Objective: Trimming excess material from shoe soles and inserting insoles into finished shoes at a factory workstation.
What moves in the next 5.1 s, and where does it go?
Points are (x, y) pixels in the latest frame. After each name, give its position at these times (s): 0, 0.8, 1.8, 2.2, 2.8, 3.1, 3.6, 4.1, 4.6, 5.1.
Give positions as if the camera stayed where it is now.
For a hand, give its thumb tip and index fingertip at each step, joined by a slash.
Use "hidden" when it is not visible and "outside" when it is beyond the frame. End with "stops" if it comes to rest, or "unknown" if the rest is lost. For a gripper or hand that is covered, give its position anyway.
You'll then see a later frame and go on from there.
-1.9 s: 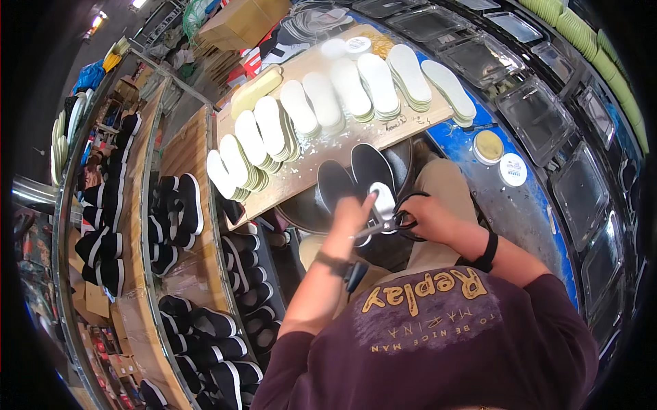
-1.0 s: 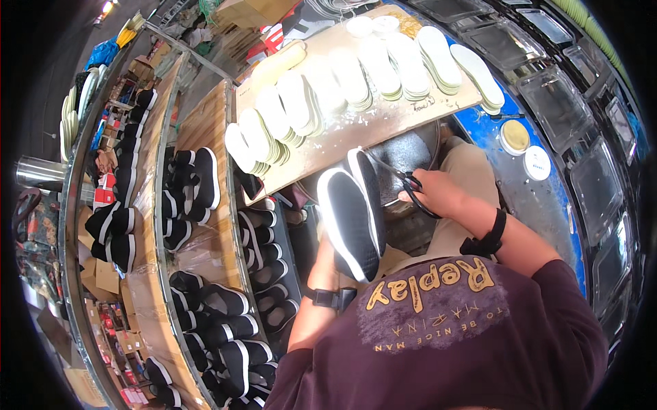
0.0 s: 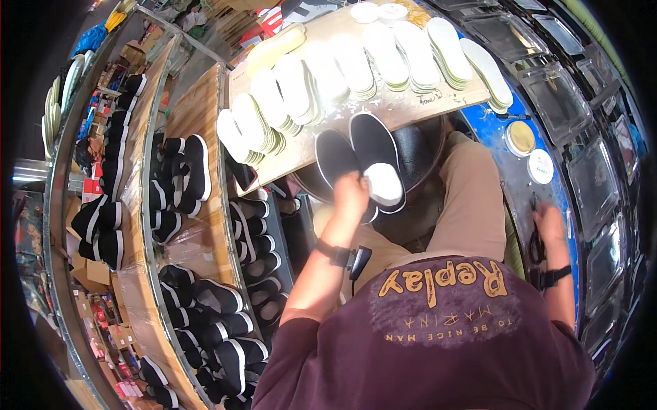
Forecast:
pair of black slip-on shoes: (360, 166) (361, 172) (361, 172) (361, 172) (361, 172) (362, 170) (363, 167) (362, 167) (365, 167) (373, 183)
white and green insole: hidden (233, 127) (294, 220) (358, 210) (362, 199) (350, 185) (347, 176) (347, 171) (349, 174) (357, 184)
white and green insole: hidden (250, 112) (425, 156) (390, 192) (387, 173) (387, 174) (387, 173) (388, 173) (390, 172) (393, 170)
left hand: (364, 179)/(359, 179) (257, 154)/(247, 149) (264, 233)/(266, 236) (374, 253)/(372, 249) (380, 230)/(379, 226) (354, 205)/(354, 202) (360, 192)/(362, 192) (358, 185)/(359, 183) (360, 190)/(360, 182) (412, 216)/(390, 202)
right hand: (538, 217)/(542, 209) (264, 148)/(267, 140) (465, 125)/(463, 136) (414, 227)/(404, 220) (398, 199)/(404, 194) (391, 211)/(401, 199) (397, 203)/(397, 202) (400, 203)/(398, 201) (400, 204)/(398, 201) (430, 180)/(422, 174)

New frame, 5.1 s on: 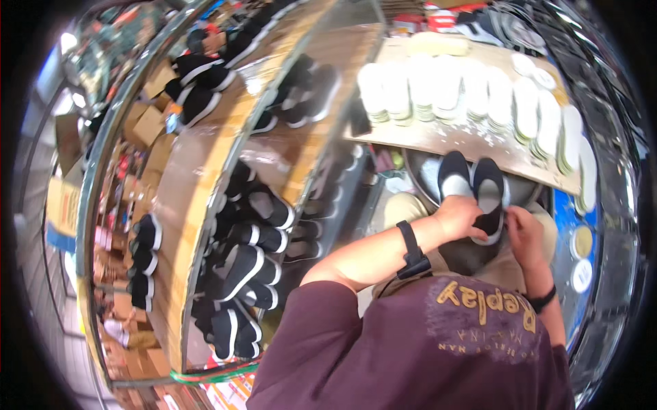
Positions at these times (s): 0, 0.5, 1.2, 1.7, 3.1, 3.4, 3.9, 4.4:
pair of black slip-on shoes: (473, 193) (188, 136) hidden hidden hidden hidden (159, 194) (159, 194)
pair of black slip-on shoes: hidden hidden hidden hidden (576, 396) (605, 246) (500, 189) (484, 189)
left hand: (481, 239)/(470, 218) (209, 171)/(180, 159) (354, 134)/(353, 118) (438, 220)/(446, 208) (433, 214)/(437, 207) (445, 219)/(450, 210) (450, 195)/(446, 196) (475, 189)/(463, 193)
right hand: (513, 218)/(510, 210) (500, 226)/(498, 222) (514, 236)/(512, 230) (589, 317)/(590, 314) unknown

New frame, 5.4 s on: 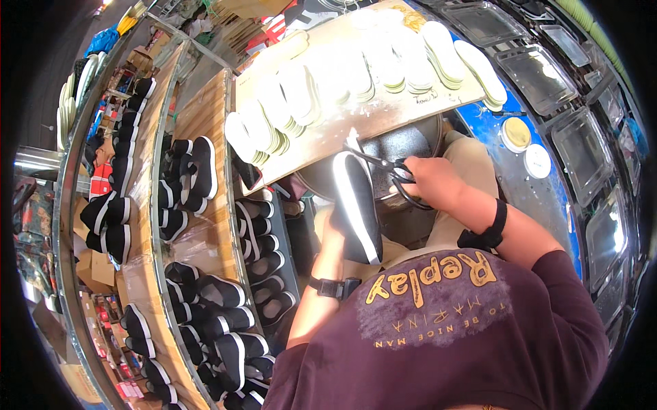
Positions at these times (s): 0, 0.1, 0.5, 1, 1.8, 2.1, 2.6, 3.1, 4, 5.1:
black-handled scissors: (391, 167) (398, 169) (429, 163) (543, 235) hidden hidden hidden hidden hidden hidden
pair of black slip-on shoes: (355, 205) (349, 206) (347, 203) (370, 165) (365, 168) (365, 168) (365, 168) (365, 168) (372, 165) (375, 164)
white and green insole: hidden hidden hidden hidden (272, 96) (243, 111) (283, 203) (364, 202) (361, 175) (361, 186)
white and green insole: hidden hidden hidden hidden (294, 81) (292, 90) (421, 138) (388, 188) (390, 166) (387, 170)
left hand: (354, 204)/(362, 204) (350, 200)/(365, 201) (337, 212)/(351, 209) (372, 178)/(368, 177) (288, 128)/(285, 117) (257, 114)/(256, 107) (238, 226)/(242, 225) (373, 240)/(373, 235) (371, 198)/(373, 198) (402, 214)/(387, 198)
right hand: (394, 190)/(412, 174) (400, 187)/(417, 176) (428, 181)/(446, 171) (547, 247)/(551, 238) (306, 115)/(306, 111) (306, 118)/(308, 118) (460, 106)/(452, 107) (410, 233)/(397, 225) (396, 190)/(396, 187) (400, 193)/(400, 189)

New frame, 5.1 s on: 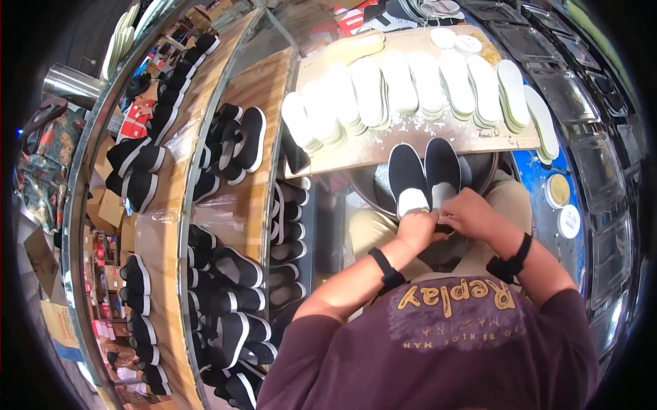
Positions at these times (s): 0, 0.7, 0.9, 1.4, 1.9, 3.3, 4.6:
pair of black slip-on shoes: (425, 182) (252, 82) (252, 82) (252, 82) hidden hidden hidden
left hand: (443, 239)/(433, 220) (291, 97)/(286, 92) (361, 137)/(357, 138) (414, 231)/(421, 214) (404, 228)/(411, 209) (375, 213)/(370, 199) (399, 220)/(395, 207)
right hand: (450, 220)/(451, 216) (513, 230)/(516, 229) (514, 227)/(517, 225) (560, 230)/(561, 231) (591, 348)/(595, 346) (572, 335)/(578, 336) (570, 328)/(581, 332)

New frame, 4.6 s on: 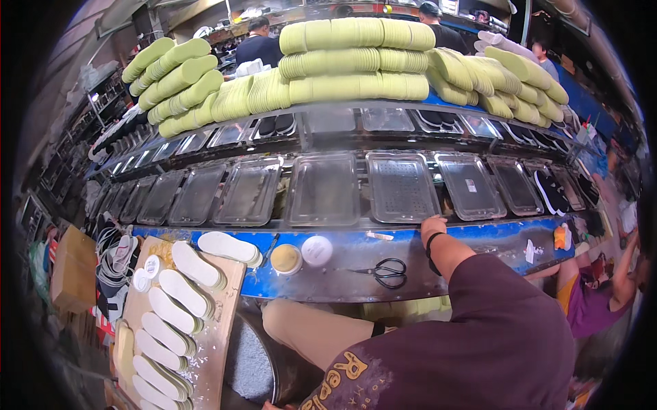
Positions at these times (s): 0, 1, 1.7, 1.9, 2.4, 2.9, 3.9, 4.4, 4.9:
right hand: (431, 232)/(438, 215) (421, 233)/(421, 231) (413, 230)/(413, 228) (412, 232)/(412, 230) (406, 230)/(406, 228) (402, 235)/(402, 231) (392, 235)/(393, 231) (386, 237)/(387, 236) (398, 275)/(395, 270)

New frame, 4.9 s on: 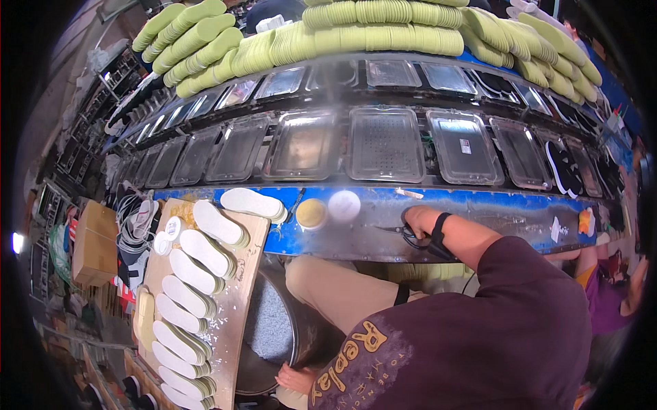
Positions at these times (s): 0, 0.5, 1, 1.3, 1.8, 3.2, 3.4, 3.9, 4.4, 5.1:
black-handled scissors: (409, 232) (409, 230) (409, 222) (409, 222) (410, 223) (421, 216) (473, 176) (559, 174) (510, 239) (301, 372)
pair of black slip-on shoes: (564, 169) (564, 169) (564, 169) (564, 169) (564, 169) (564, 169) (564, 169) (553, 161) (515, 165) (241, 372)
left hand: (301, 368)/(285, 364) (300, 368)/(284, 364) (300, 369)/(285, 364) (302, 368)/(284, 364) (301, 368)/(285, 365) (300, 368)/(285, 363) (299, 365)/(285, 359) (294, 360)/(281, 353) (298, 373)/(284, 368) (279, 373)/(278, 364)
right hand: (424, 236)/(422, 231) (425, 238)/(420, 228) (424, 225)/(418, 222) (423, 225)/(417, 223) (423, 224)/(418, 223) (434, 220)/(429, 216) (483, 185)/(480, 179) (560, 189)/(563, 180) (518, 149)/(528, 146) (300, 352)/(292, 349)

